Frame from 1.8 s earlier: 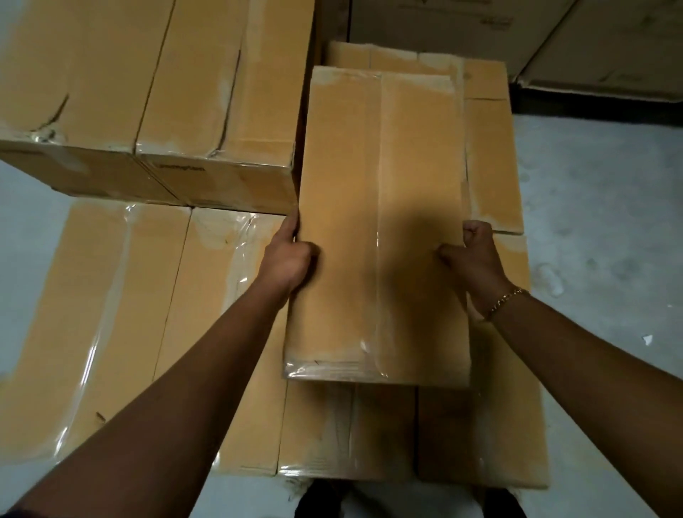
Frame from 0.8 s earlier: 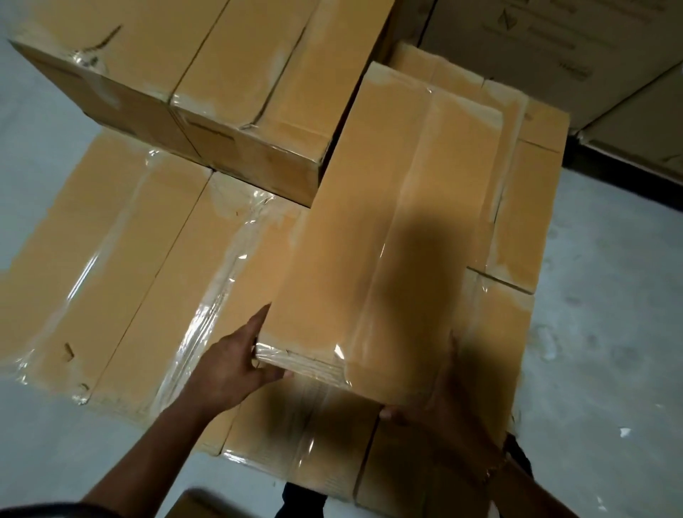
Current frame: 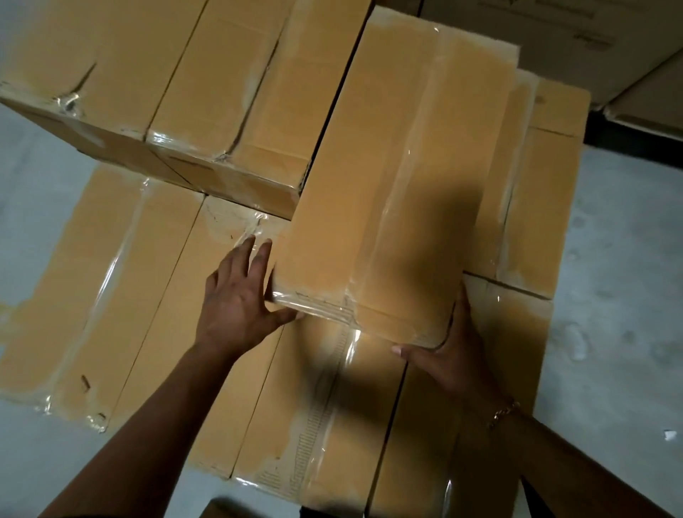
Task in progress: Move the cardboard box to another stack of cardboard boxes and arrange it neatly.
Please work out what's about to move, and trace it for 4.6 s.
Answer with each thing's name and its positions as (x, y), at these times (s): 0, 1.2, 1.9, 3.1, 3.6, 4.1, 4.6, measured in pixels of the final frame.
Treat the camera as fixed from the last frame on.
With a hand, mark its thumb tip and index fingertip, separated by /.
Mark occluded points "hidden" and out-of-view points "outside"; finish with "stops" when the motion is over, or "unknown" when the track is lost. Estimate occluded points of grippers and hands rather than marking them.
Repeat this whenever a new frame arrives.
taped brown cardboard box: (395, 176) (423, 111) (420, 111) (448, 133) stops
left hand: (303, 311)/(261, 239) (324, 211)/(306, 159) (314, 207)/(306, 155) (300, 317)/(259, 278) outside outside outside
right hand: (392, 353)/(456, 279) (422, 247)/(485, 185) (427, 237)/(489, 176) (417, 299)/(426, 298) outside/(304, 491) outside outside

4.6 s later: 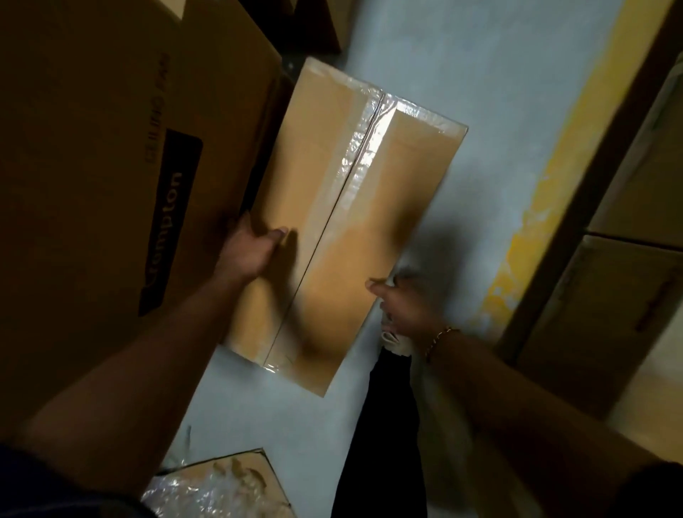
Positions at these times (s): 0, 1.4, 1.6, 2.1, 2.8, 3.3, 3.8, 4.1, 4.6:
taped brown cardboard box: (333, 224) outside outside outside outside outside outside outside outside
left hand: (283, 225)/(248, 212) outside unknown

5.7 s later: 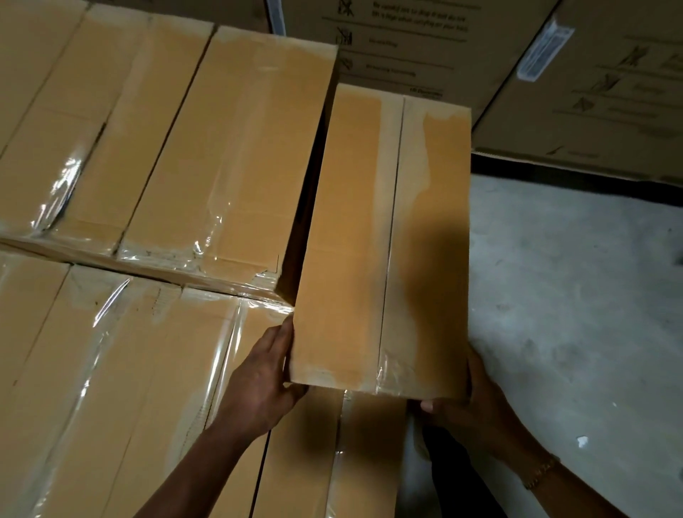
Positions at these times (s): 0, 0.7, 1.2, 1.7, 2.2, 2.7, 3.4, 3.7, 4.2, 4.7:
taped brown cardboard box: (386, 244) (378, 203) (374, 186) (376, 185) (376, 182) (376, 182) (376, 210) stops
left hand: (315, 383)/(295, 309) (311, 324)/(271, 260) (296, 302)/(272, 263) (294, 288)/(281, 249) (292, 287)/(282, 249) (287, 306)/(275, 260) (146, 493)/(96, 457) outside outside unknown
right hand: (423, 402)/(457, 338) (409, 349)/(448, 286) (406, 326)/(441, 268) (407, 315)/(441, 258) (406, 315)/(444, 257) (411, 318)/(441, 266) (279, 411)/(283, 380) outside outside outside

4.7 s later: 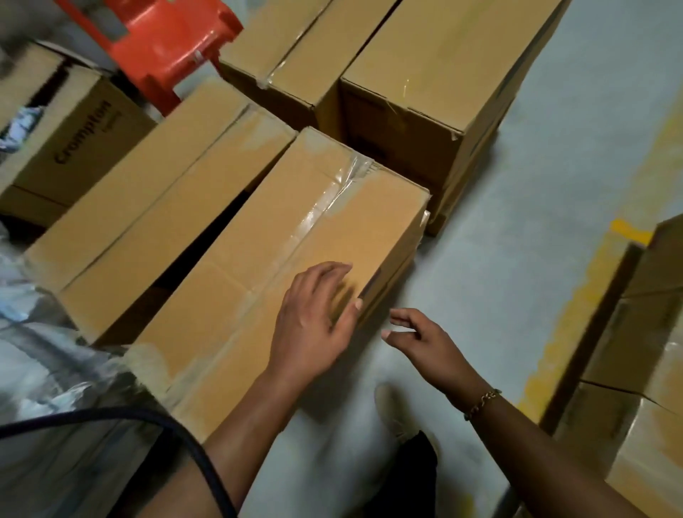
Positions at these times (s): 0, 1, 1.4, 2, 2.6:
taped brown cardboard box: (280, 272) (300, 278) (331, 314) outside outside
left hand: (355, 300)/(347, 268) (193, 302)/(187, 270) (226, 340)/(225, 305) outside outside
right hand: (383, 330)/(388, 310) (268, 357)/(308, 345) (308, 409)/(342, 406) outside outside

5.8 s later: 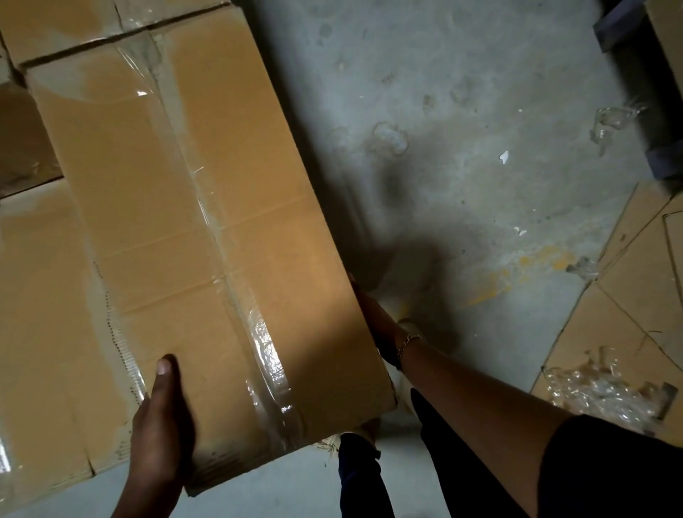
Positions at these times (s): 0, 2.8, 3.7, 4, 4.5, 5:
taped brown cardboard box: (208, 251) (269, 263) (300, 204) stops
left hand: (164, 354)/(193, 356) (103, 211)/(131, 247) outside outside outside outside

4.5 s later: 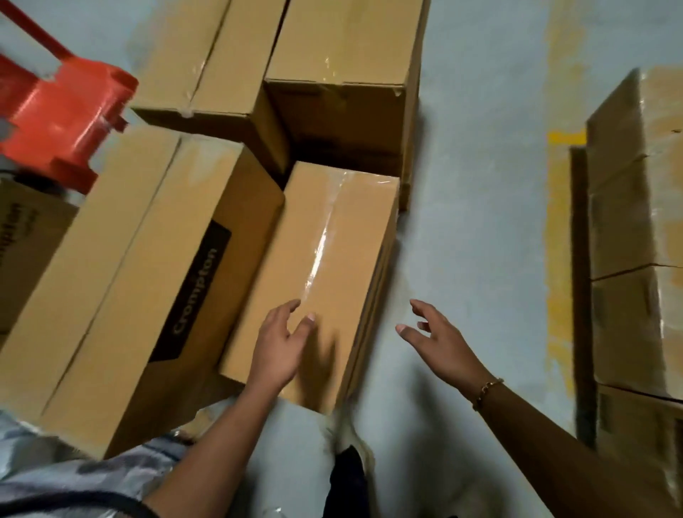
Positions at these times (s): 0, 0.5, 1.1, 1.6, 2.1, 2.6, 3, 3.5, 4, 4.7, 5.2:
taped brown cardboard box: (318, 276) (318, 277) (321, 271) (325, 272) (331, 282) (406, 318) (521, 279) outside outside outside outside
left hand: (309, 313)/(301, 299) (261, 307)/(253, 296) (271, 310)/(247, 292) (273, 292)/(247, 277) (287, 294)/(273, 276) (359, 306)/(352, 274) (485, 247)/(482, 209) outside outside outside (638, 254)/outside
right hand: (399, 324)/(410, 299) (332, 314)/(358, 297) (337, 313)/(351, 306) (345, 308)/(361, 304) (359, 302)/(375, 299) (454, 344)/(468, 334) (605, 327)/(615, 321) outside outside outside (625, 353)/outside

